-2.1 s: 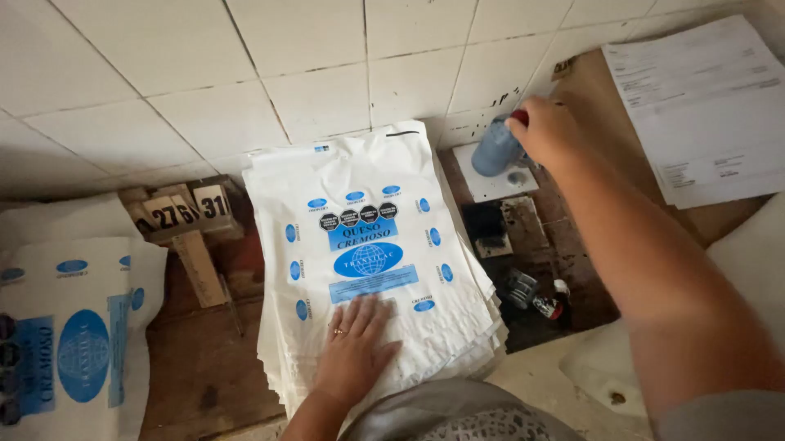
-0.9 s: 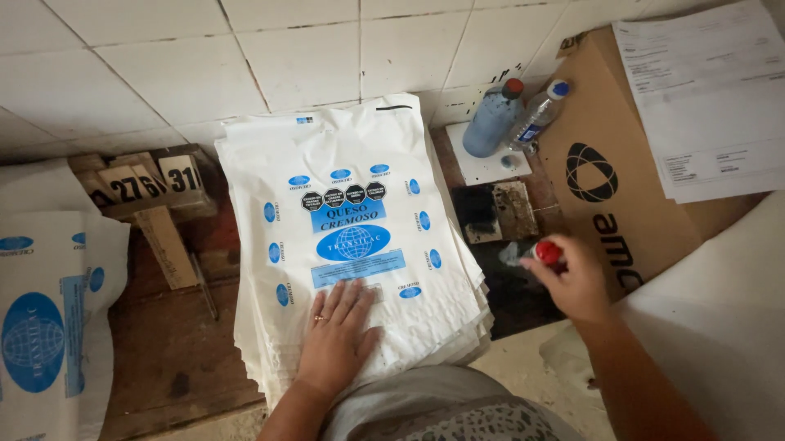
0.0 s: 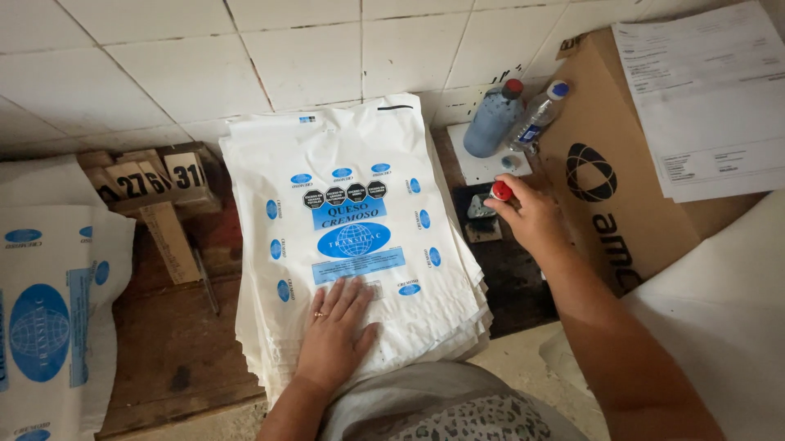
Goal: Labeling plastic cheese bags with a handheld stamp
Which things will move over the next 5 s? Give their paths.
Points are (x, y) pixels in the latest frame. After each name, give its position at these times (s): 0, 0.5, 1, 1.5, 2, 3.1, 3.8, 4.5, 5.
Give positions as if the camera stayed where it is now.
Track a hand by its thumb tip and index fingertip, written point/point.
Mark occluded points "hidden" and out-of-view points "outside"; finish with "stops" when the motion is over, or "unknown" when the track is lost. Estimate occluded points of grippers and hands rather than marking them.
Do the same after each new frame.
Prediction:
red-topped hand stamp: (491, 200) (490, 204) (495, 198) (501, 196) (410, 244) (388, 262) (477, 243) (486, 256) (487, 260)
left hand: (375, 326)/(370, 290) (375, 325)/(370, 289) (374, 326)/(369, 289) (374, 325)/(367, 288) (378, 323)/(389, 289) (380, 323)/(392, 292) outside (362, 307)/(360, 302) (355, 320)/(355, 319)
right hand: (486, 203)/(496, 184) (485, 210)/(496, 193) (492, 204)/(502, 181) (502, 198)/(513, 183) (434, 221)/(430, 226) (387, 270)/(393, 243) (495, 243)/(510, 218) (505, 258)/(521, 231) (507, 262)/(522, 232)

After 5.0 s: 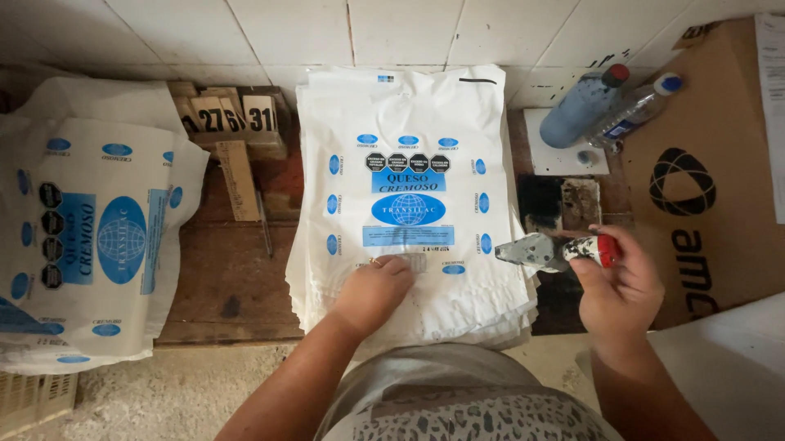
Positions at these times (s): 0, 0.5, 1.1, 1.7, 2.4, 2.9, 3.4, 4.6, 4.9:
red-topped hand stamp: (557, 252) (489, 264) (477, 227) (479, 223) (502, 262) (467, 235) (502, 238) (530, 248) (471, 268)
left hand: (399, 288)/(399, 286) (396, 249)/(397, 245) (394, 250)/(391, 246) (409, 309)/(426, 289) (400, 261)/(401, 257) (413, 302)/(429, 287) (419, 300)/(426, 279) (410, 289)/(411, 284) (395, 265)/(399, 262)
right hand: (575, 259)/(599, 231) (482, 277)/(503, 246) (469, 234)/(486, 208) (508, 200)/(494, 198) (514, 258)/(521, 225) (458, 241)/(469, 213) (518, 232)/(531, 210) (535, 247)/(551, 215) (463, 277)/(475, 252)

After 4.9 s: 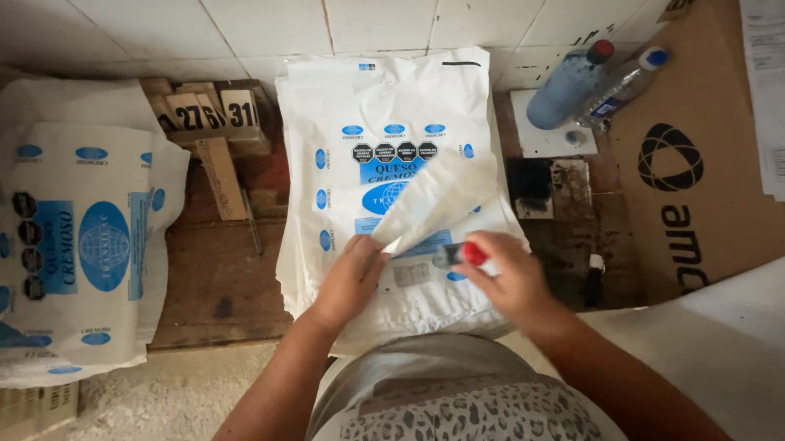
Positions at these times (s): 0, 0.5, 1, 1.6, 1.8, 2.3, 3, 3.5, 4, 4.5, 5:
red-topped hand stamp: (460, 255) (564, 171) (568, 175) (555, 172) (572, 173) (479, 252) (496, 229) (573, 260) (475, 248) (501, 198) (553, 238)
white and blue plastic cheese bag: (396, 190) (396, 187) (396, 152) (391, 143) (391, 143) hidden hidden hidden hidden hidden hidden
white and blue plastic cheese bag: hidden hidden (407, 235) (407, 235) (404, 235) (391, 163) (393, 156) (393, 156) hidden hidden hidden
white and blue plastic cheese bag: hidden hidden hidden hidden hidden (404, 246) (404, 246) (403, 248) (389, 166) stops
left hand: (384, 256)/(388, 253) (387, 261)/(381, 255) (375, 169)/(378, 171) (385, 309)/(396, 286) (392, 286)/(391, 288) (331, 141)/(330, 137) (361, 331)/(366, 302) (364, 313)/(358, 311) (293, 153)/(262, 131) (348, 307)/(362, 300) (363, 280)/(330, 281)
right hand: (452, 265)/(463, 238) (575, 172)/(600, 148) (560, 182)/(585, 158) (550, 179)/(569, 157) (590, 174)/(605, 151) (471, 262)/(483, 229) (504, 239)/(521, 205) (602, 272)/(613, 241) (467, 257)/(478, 225) (510, 198)/(522, 170) (584, 240)/(593, 210)

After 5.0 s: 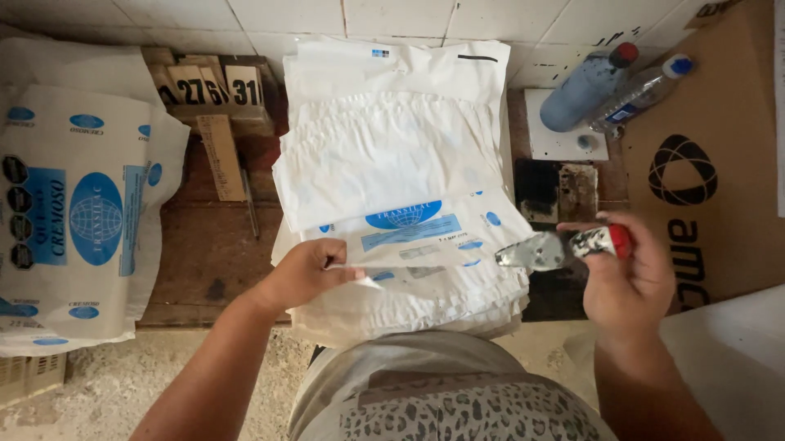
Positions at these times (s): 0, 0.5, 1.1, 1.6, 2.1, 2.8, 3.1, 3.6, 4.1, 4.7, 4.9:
red-topped hand stamp: (562, 247) (494, 257) (511, 208) (564, 245) (476, 245) (586, 168) (563, 179) (565, 185) (485, 204) (453, 226) (459, 205)
white and blue plastic cheese bag: (407, 230) (394, 194) (398, 169) (398, 169) hidden hidden hidden hidden hidden hidden hidden
white and blue plastic cheese bag: hidden (415, 252) (415, 252) (413, 243) (399, 175) (395, 170) (395, 170) hidden hidden hidden hidden
white and blue plastic cheese bag: hidden hidden hidden hidden (412, 244) (412, 244) (412, 238) (404, 175) (399, 171) hidden hidden
white and blue plastic cheese bag: hidden hidden hidden hidden hidden hidden hidden (417, 239) (413, 239) (402, 178) (396, 170)
left hand: (363, 275)/(329, 274) (346, 240)/(344, 239) (349, 297)/(358, 296) (344, 290)/(346, 291) (296, 195)/(262, 175) (351, 310)/(365, 275) (367, 273)/(369, 269) (318, 175)/(300, 161) (378, 278)/(376, 270) (302, 162)/(295, 157) (418, 388)/(465, 315)
right hand: (594, 251)/(607, 222) (492, 270)/(510, 238) (521, 210)/(536, 181) (590, 250)/(604, 220) (470, 257)/(482, 227) (597, 166)/(620, 147) (559, 180)/(581, 160) (579, 186)/(610, 160) (489, 209)/(502, 179) (444, 236)/(452, 209) (458, 210)/(465, 184)

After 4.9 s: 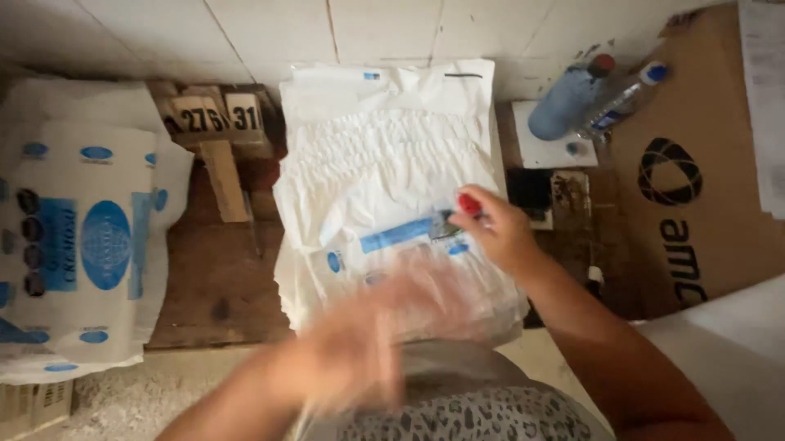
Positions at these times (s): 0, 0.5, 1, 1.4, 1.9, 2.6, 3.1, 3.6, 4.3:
red-topped hand stamp: (454, 216) (515, 221) (551, 235) (554, 239) (541, 247) (528, 254) (484, 276) (485, 230) (474, 228)
white and blue plastic cheese bag: (405, 249) (405, 249) (405, 249) (407, 246) (406, 240) (407, 238) (393, 187) (390, 183) hidden
white and blue plastic cheese bag: hidden hidden hidden hidden hidden hidden (408, 247) (407, 246) (397, 201)
left hand: (412, 386)/(453, 317) (374, 321)/(382, 284) (367, 314)/(383, 280) (370, 288)/(383, 278) (382, 275)/(356, 278) (372, 263)/(370, 258) (335, 209)/(324, 195) (457, 318)/(467, 296) (373, 223)/(370, 178)
right hand: (453, 220)/(459, 196) (534, 221)/(544, 197) (575, 238)/(587, 211) (576, 241)/(586, 213) (567, 249)/(576, 222) (549, 256)/(553, 225) (507, 247)/(486, 233) (517, 201)/(488, 192) (476, 235)/(486, 201)

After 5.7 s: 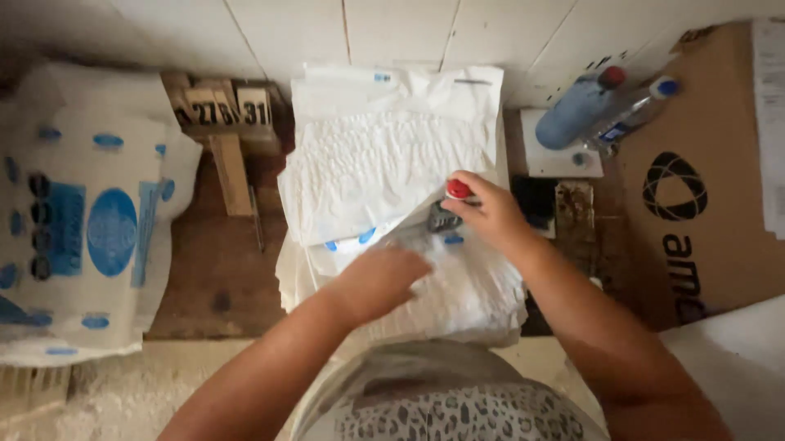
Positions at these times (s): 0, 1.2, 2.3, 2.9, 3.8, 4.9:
red-topped hand stamp: (449, 206) (475, 225) (444, 250) (520, 253) (581, 195) (510, 264)
white and blue plastic cheese bag: (399, 239) (401, 181) hidden hidden hidden hidden
white and blue plastic cheese bag: hidden (406, 249) (400, 199) (394, 191) hidden hidden
white and blue plastic cheese bag: hidden hidden (405, 259) (405, 249) (401, 207) hidden
white and blue plastic cheese bag: hidden hidden hidden hidden (407, 266) (404, 224)
left hand: (417, 293)/(427, 268) (332, 187)/(324, 169) (373, 206)/(359, 184) (360, 264)/(361, 259) (352, 218)/(354, 225) (350, 244)/(350, 241)
right hand: (440, 204)/(448, 177) (481, 228)/(493, 198) (439, 258)/(446, 232) (519, 256)/(537, 221) (592, 196)/(615, 172) (519, 268)/(533, 234)

